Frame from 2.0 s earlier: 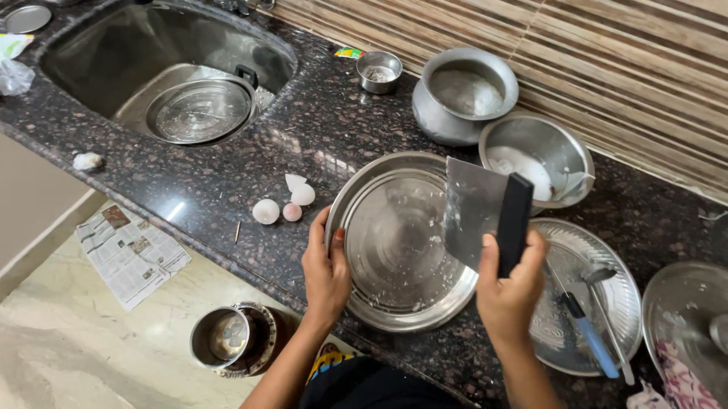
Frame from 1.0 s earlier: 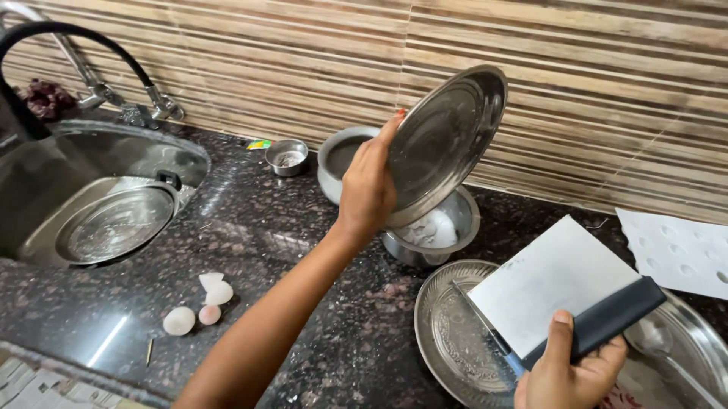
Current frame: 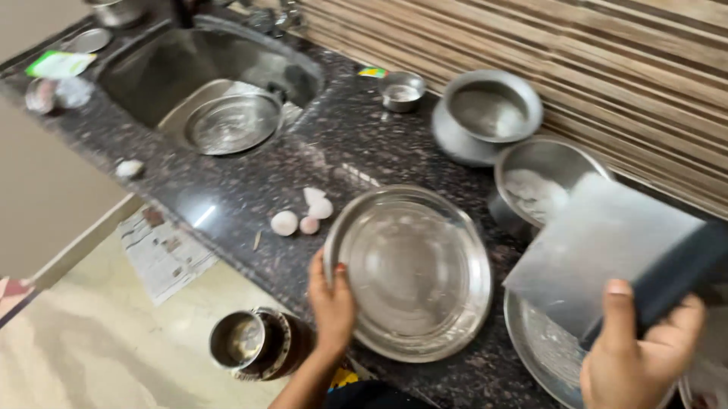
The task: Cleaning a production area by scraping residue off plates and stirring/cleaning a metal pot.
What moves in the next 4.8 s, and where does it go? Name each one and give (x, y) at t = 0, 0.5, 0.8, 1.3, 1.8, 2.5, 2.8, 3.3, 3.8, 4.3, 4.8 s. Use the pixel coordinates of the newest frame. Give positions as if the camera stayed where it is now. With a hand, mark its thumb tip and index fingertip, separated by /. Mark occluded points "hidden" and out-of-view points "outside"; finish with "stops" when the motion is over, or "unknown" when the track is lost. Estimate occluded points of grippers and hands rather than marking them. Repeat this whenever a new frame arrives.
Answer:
metal bench scraper with black handle: (609, 259) (539, 305) (542, 311) (493, 291) (458, 277) (471, 294) (466, 296) (463, 293) (466, 297) (465, 306) (464, 312)
rounded white wax piece: (321, 209) (321, 209) (344, 214) (377, 245) (419, 284) (424, 283) (422, 281) hidden hidden hidden hidden
left hand: (341, 267)/(335, 244) (327, 226)/(306, 206) (346, 225)/(329, 211) (423, 292)/(417, 260) (438, 204)/(434, 185) (420, 286)/(426, 275) (423, 282)/(422, 278) (422, 281)/(414, 279) (423, 286)/(416, 284) (422, 288)/(417, 282) (421, 288)/(419, 278)
right hand: (624, 292)/(654, 294) (549, 317)/(571, 301) (554, 325)/(575, 314) (507, 303)/(534, 277) (464, 295)/(479, 247) (482, 300)/(513, 257) (478, 302)/(506, 258) (473, 300)/(507, 260) (479, 307)/(514, 270) (478, 313)/(510, 282) (477, 320)/(507, 290)

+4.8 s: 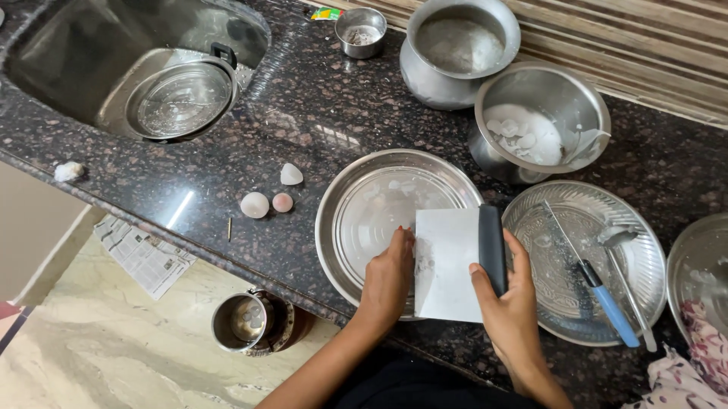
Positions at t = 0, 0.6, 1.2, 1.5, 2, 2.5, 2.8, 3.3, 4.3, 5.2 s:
metal bench scraper with black handle: (458, 262) (459, 260) (457, 251) (458, 252) (459, 261) (460, 243) (461, 247) (466, 256) (466, 265) (456, 261)
left hand: (411, 246)/(407, 236) (410, 249)/(406, 232) (410, 245)/(407, 238) (409, 246)/(406, 240) (410, 249)/(408, 238) (413, 249)/(409, 242) (413, 250)/(410, 243) (412, 255)/(414, 240) (419, 261)/(416, 233) (468, 144)/(454, 107)
right hand: (472, 268)/(499, 232) (474, 264)/(503, 229) (471, 258)/(495, 226) (471, 259)/(492, 228) (473, 261)/(497, 228) (472, 254)/(501, 219) (473, 255)/(500, 218) (478, 259)/(507, 222) (477, 270)/(508, 219) (461, 266)/(471, 209)

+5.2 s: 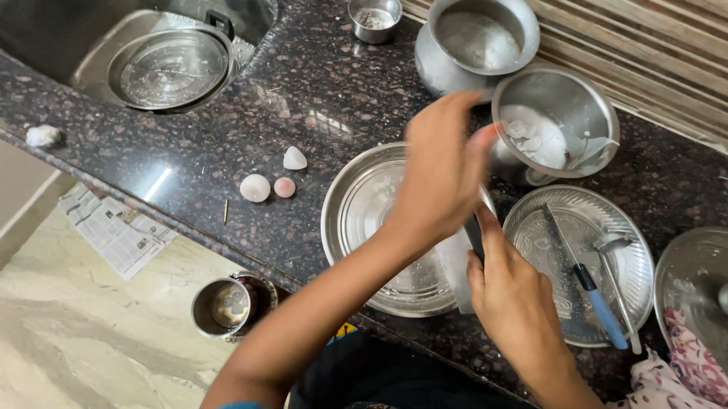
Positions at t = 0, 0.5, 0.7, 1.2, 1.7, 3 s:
metal bench scraper with black handle: (464, 252) (467, 250) (465, 244) (458, 241) (462, 244) (457, 233)
left hand: (493, 132)/(479, 91) (500, 158)/(501, 140) (493, 155)/(497, 136) (488, 155)/(492, 139) (493, 150)/(499, 133) (468, 159)/(478, 136)
right hand: (468, 258)/(484, 200) (471, 260)/(486, 215) (469, 262)/(479, 218) (466, 253)/(471, 221) (468, 259)/(480, 222) (470, 252)/(463, 203)

